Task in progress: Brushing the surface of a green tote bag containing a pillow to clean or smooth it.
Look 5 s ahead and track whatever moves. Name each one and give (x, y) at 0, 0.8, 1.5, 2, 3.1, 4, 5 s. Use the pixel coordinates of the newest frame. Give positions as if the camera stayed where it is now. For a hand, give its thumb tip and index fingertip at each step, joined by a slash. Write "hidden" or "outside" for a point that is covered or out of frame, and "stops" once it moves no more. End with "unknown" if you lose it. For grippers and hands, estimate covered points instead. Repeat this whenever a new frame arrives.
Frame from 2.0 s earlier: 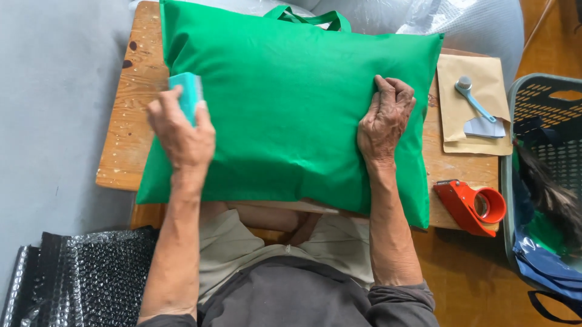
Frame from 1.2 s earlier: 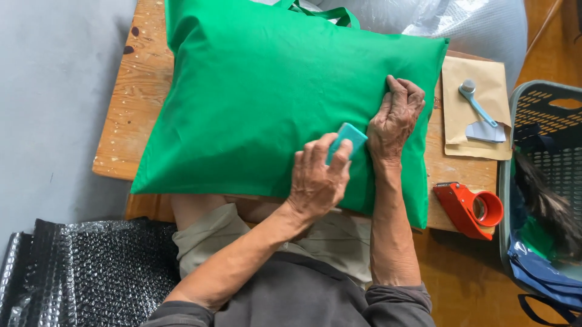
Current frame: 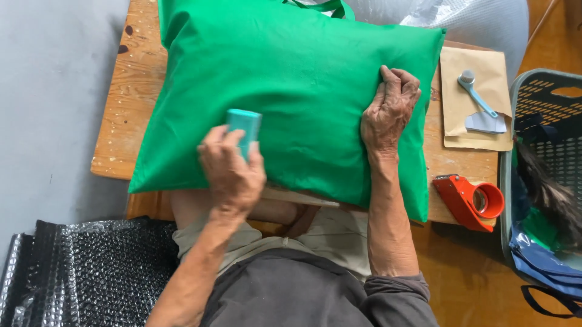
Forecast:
teal block brush: (242, 134) (155, 126) (250, 141) (256, 151) (141, 138) (144, 159) (347, 71)
left hand: (250, 148)/(241, 134) (154, 127)/(143, 127) (260, 152)/(246, 143) (262, 159)/(241, 149) (159, 146)/(138, 140) (160, 157)/(141, 169) (348, 90)/(346, 70)
right hand: (385, 81)/(380, 67) (373, 86)/(376, 76) (378, 83)/(383, 67) (361, 94)/(382, 58) (360, 95)/(383, 61) (362, 96)/(384, 61) (376, 96)/(384, 66)

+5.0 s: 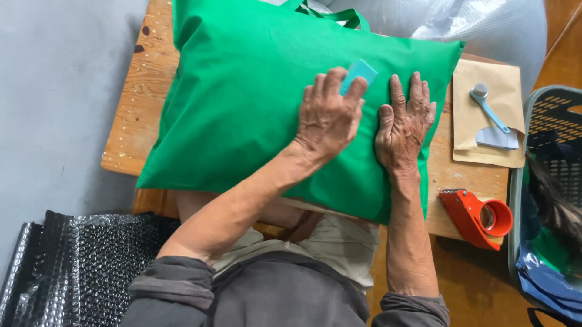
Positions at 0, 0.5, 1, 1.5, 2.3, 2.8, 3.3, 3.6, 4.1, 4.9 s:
teal block brush: (355, 82) (182, 58) (361, 53) (180, 33) outside outside (323, 10) (336, 24) (359, 48) (443, 57)
left hand: (356, 100)/(354, 81) (180, 48)/(171, 56) (353, 64)/(361, 49) (175, 32)/(167, 33) (226, 9)/outside outside (275, 15)/outside outside (352, 53)/(350, 23) (246, 3)/outside
right hand: (384, 108)/(393, 78) (378, 105)/(388, 77) (381, 109)/(391, 81) (379, 109)/(390, 81) (377, 114)/(389, 85) stops

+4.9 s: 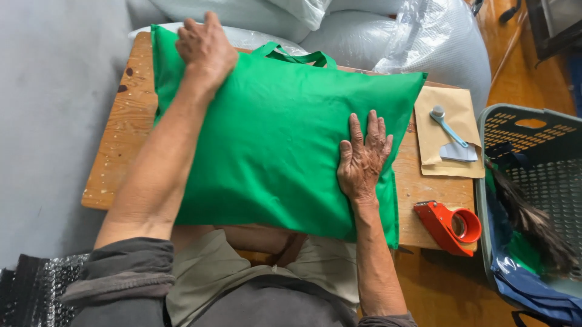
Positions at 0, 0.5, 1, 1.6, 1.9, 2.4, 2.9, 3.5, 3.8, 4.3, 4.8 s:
teal block brush: (397, 87) (442, 90) (181, 34) (183, 114) (222, 166) (175, 57) (175, 29) (149, 118) (123, 232) (216, 266) (150, 237)
left hand: (221, 46)/(214, 28) (429, 98)/(430, 79) (184, 48)/(174, 30) (185, 126)/(177, 113) (221, 177)/(215, 161) (182, 60)/(166, 60) (178, 34)/(167, 31) (153, 126)/(139, 122) (140, 238)/(125, 233) (233, 270)/(217, 249) (115, 212)/(139, 211)
right hand: (345, 142)/(353, 116) (347, 149)/(356, 123) (344, 142)/(353, 117) (344, 140)/(352, 114) (343, 143)/(353, 116) (343, 138)/(352, 113) (345, 137)/(354, 113) (344, 136)/(353, 113) (343, 136)/(351, 112) (222, 275)/(207, 241) (162, 241)/(144, 232)

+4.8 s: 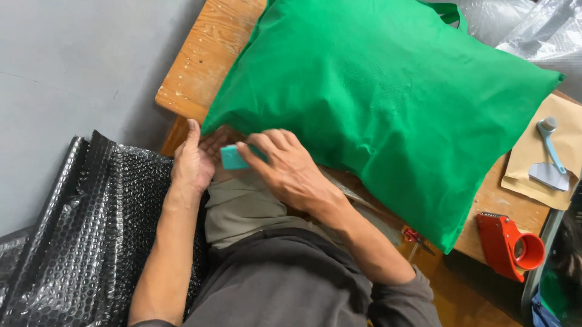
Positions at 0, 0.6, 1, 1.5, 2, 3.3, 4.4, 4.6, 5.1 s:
green tote bag with pillow inside: (373, 102) (366, 100) (367, 91) (346, 87) (363, 74) (387, 89) (386, 94) (384, 94) (381, 97)
teal block brush: (242, 156) (341, 169) (327, 183) (405, 195) (448, 238) (344, 222) (383, 197) (329, 197) (380, 189)
left hand: (197, 120)/(213, 127) (192, 108)/(199, 121) (300, 141)/(292, 146) (281, 142)/(277, 139) (279, 113)/(268, 118) (339, 171)/(339, 176) (326, 177)/(333, 180) (320, 192)/(324, 188) (322, 189)/(335, 187)
right hand: (251, 164)/(238, 150) (358, 182)/(345, 175) (331, 193)/(321, 186) (402, 201)/(397, 199) (437, 248)/(458, 229) (343, 230)/(351, 207) (372, 209)/(395, 195) (336, 205)/(350, 189) (370, 199)/(396, 185)

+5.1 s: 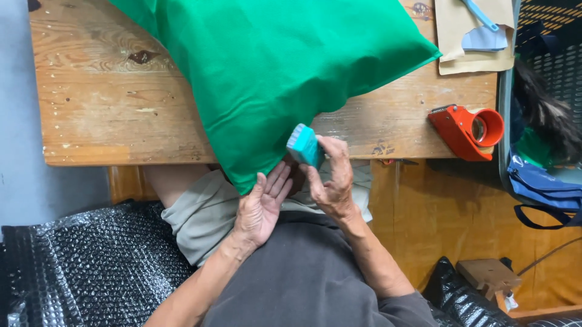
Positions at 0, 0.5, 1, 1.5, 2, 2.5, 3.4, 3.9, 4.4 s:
green tote bag with pillow inside: (273, 45) (271, 47) (265, 48) (262, 51) (260, 48) (249, 50) (240, 50) (236, 42) (232, 43)
teal block brush: (306, 148) (317, 138) (292, 147) (313, 147) (297, 154) (279, 160) (275, 160) (276, 173) (354, 148)
left hand: (259, 173)/(274, 162) (259, 162)/(263, 156) (255, 172)/(266, 161) (239, 171)/(248, 163) (267, 147)/(280, 140) (256, 165)/(272, 156) (261, 155)/(281, 145) (281, 149)/(293, 145) (274, 152)/(288, 145)
right hand: (304, 163)/(320, 137) (309, 157)/(333, 129) (298, 159)/(297, 140) (315, 158)/(321, 136) (297, 170)/(311, 143) (288, 173)/(282, 157) (286, 173)/(279, 160) (286, 184)/(284, 168) (346, 158)/(361, 142)

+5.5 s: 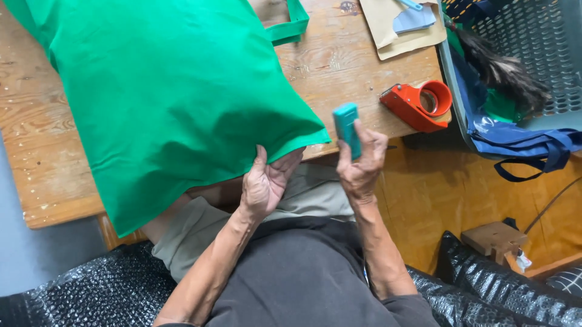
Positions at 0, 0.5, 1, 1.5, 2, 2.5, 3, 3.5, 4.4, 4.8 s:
green tote bag with pillow inside: (164, 77) (162, 79) (143, 80) (127, 64) (126, 43) (165, 21) (158, 27) (157, 29) (158, 33) (155, 39)
teal block brush: (348, 130) (320, 145) (333, 135) (327, 46) (310, 31) (332, 76) (326, 80) (194, 130) (161, 156) (148, 141)
left hand: (261, 146)/(287, 139) (292, 144)/(304, 131) (222, 197)/(220, 180) (24, 223)/(29, 192) (45, 148)/(27, 127) (22, 118)/(20, 142) (165, 129)/(154, 131) (169, 130)/(147, 130) (185, 160)/(162, 131) (178, 170)/(166, 138)
right hand: (339, 144)/(354, 126) (324, 157)/(330, 139) (328, 150)/(351, 125) (321, 69)/(348, 33) (310, 44)/(316, 12) (326, 88)/(344, 60) (321, 93)/(340, 64) (203, 145)/(199, 108) (179, 167)/(159, 148) (162, 157)/(144, 131)

